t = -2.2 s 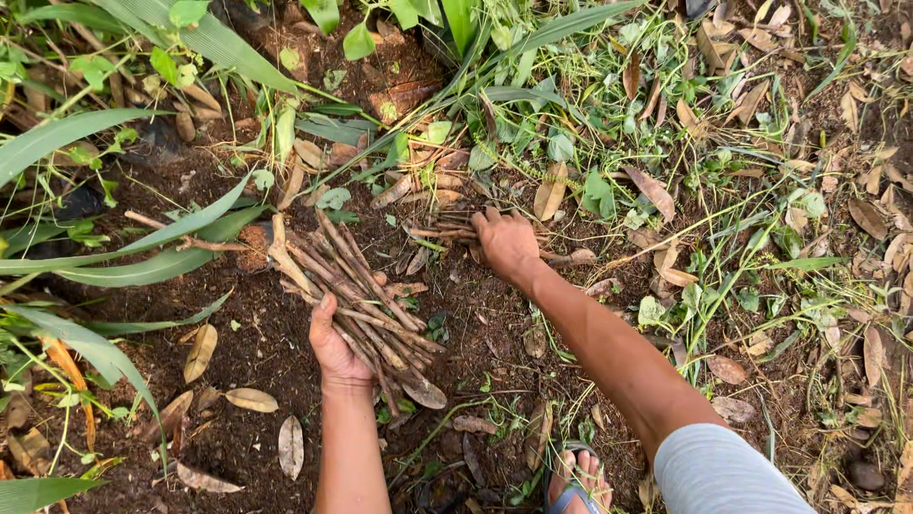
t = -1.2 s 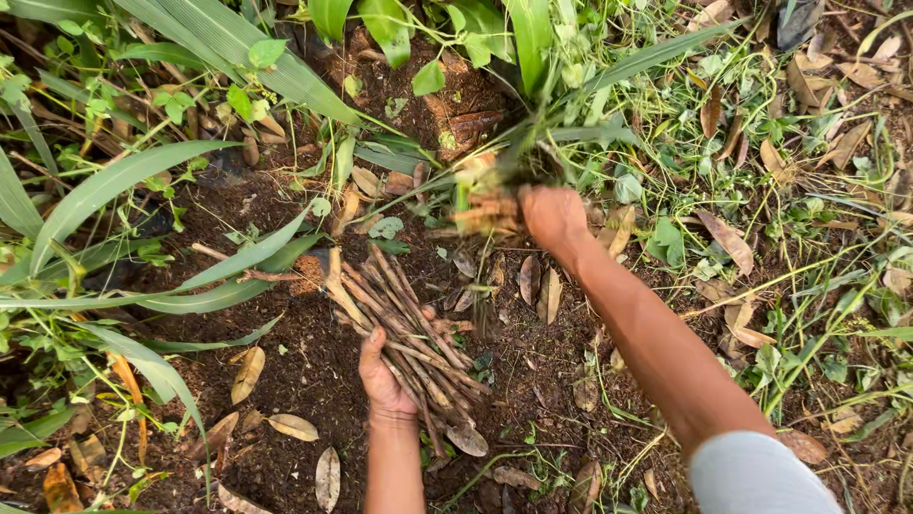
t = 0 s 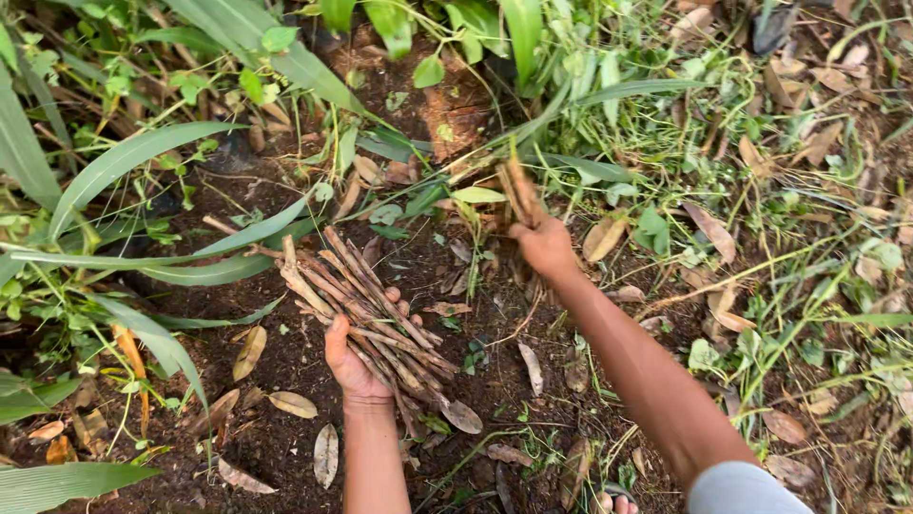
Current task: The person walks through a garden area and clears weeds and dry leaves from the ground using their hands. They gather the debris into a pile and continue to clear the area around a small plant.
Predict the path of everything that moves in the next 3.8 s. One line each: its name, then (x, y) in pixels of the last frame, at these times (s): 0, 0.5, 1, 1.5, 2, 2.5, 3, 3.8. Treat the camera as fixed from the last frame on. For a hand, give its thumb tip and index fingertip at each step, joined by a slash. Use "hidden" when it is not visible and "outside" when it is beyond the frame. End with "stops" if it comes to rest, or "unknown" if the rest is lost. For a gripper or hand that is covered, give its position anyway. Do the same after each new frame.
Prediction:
large bundle of brown sticks: (368, 323) (356, 321) (411, 326) (489, 323) (627, 323) (636, 354) (612, 343) (486, 335)
small handful of brown sticks: (522, 200) (457, 216) (568, 301) hidden hidden hidden hidden hidden
left hand: (337, 317)/(370, 286) (327, 322)/(360, 290) (395, 320)/(413, 293) (499, 330)/(502, 313) (616, 314)/(626, 314) (653, 363)/(620, 311) (639, 364)/(620, 333) (474, 337)/(497, 307)
right hand: (514, 232)/(519, 219) (463, 236)/(477, 225) (547, 319)/(542, 303) (485, 372)/(511, 301) (610, 388)/(624, 314) (622, 403)/(633, 343) (609, 373)/(634, 321) (636, 337)/(648, 286)

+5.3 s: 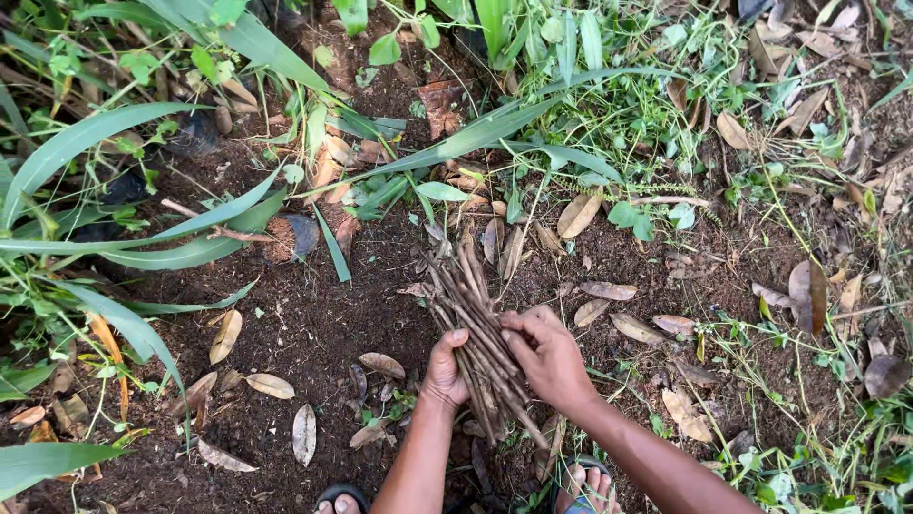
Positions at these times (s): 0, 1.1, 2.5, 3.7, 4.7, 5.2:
large bundle of brown sticks: (478, 336) (434, 315) (515, 327) (542, 347) (509, 325) (510, 336)
tangle of loose green weeds: (799, 414) (768, 351) (728, 375) stops
left hand: (465, 331)/(494, 320) (412, 320)/(450, 282) (506, 325)/(546, 305) (526, 341)/(563, 316) (491, 322)/(525, 282) (499, 324)/(528, 299)
right hand: (511, 338)/(504, 325) (737, 451)/(711, 400) (770, 440)/(783, 427) (905, 378)/(905, 363) (698, 407)/(696, 363) (530, 370)/(538, 322)

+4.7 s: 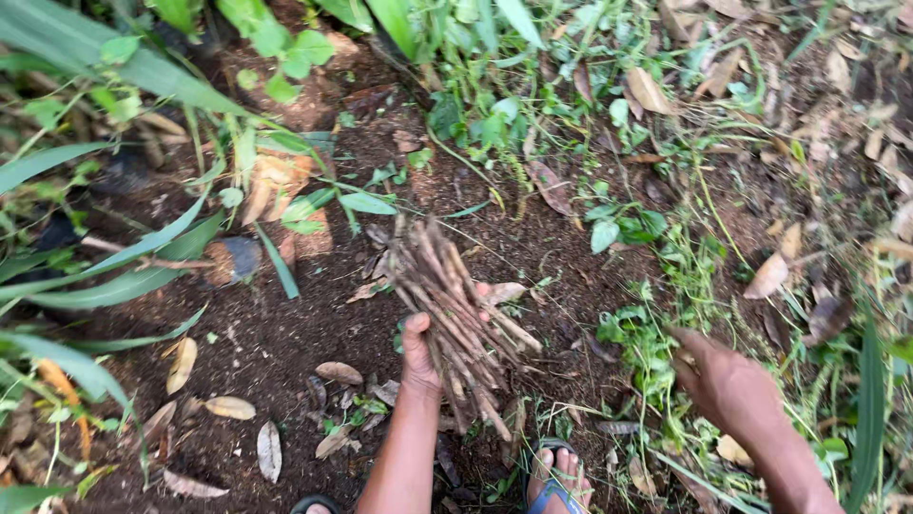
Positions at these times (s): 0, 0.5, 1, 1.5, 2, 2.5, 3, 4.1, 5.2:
large bundle of brown sticks: (454, 317) (457, 327) (372, 325) (311, 283) (318, 175) (345, 172) (366, 194) (444, 134) (461, 142)
tangle of loose green weeds: (663, 336) (663, 336) (663, 336) (702, 295) (565, 323) (753, 449) (775, 379) hidden hidden
left hand: (431, 316)/(467, 273) (444, 318)/(475, 290) (351, 329)/(381, 283) (279, 294)/(313, 241) (264, 166)/(318, 135) (306, 154)/(362, 137) (329, 182)/(366, 151) (422, 128)/(446, 119) (438, 134)/(468, 115)
right hand: (650, 373)/(646, 330) (475, 358)/(481, 310) (439, 236)/(420, 186) (742, 350)/(739, 339) (383, 441)/(371, 389) outside/(771, 506) (536, 246)/(538, 185) (534, 67)/(560, 14) (723, 114)/(751, 138)

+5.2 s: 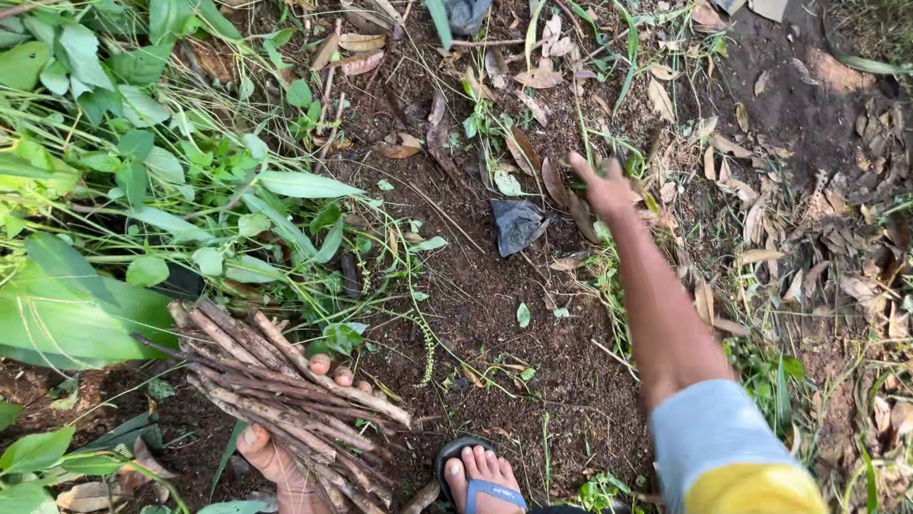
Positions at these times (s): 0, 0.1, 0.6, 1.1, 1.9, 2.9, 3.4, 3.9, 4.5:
large bundle of brown sticks: (292, 400) (288, 403) (294, 408) (331, 398) (349, 400) (324, 423) (315, 439) (325, 440) (365, 387)
crumpled black plastic scrap: (518, 226) (518, 226) (518, 226) (521, 240) (707, 368) stops
tangle of loose green weeds: hidden hidden (746, 430) (771, 426) stops
few thin brown twigs: (330, 93) (330, 93) (330, 93) (330, 93) (330, 93) (313, 92) (403, 52) (348, 129) (573, 314)
left hand: (256, 428)/(290, 344) (258, 429)/(292, 346) (262, 435)/(292, 353) (296, 418)/(330, 346) (317, 407)/(357, 350) (303, 452)/(333, 388) (301, 472)/(325, 409) (321, 452)/(354, 408) (333, 391)/(371, 330)
right hand: (563, 171)/(596, 175) (529, 169)/(586, 151) (707, 459)/(725, 426) (535, 264)/(547, 219) (517, 287)/(516, 295) (351, 160)/(334, 128) (410, 68)/(421, 63) (384, 159)/(388, 145) (567, 345)/(562, 351)

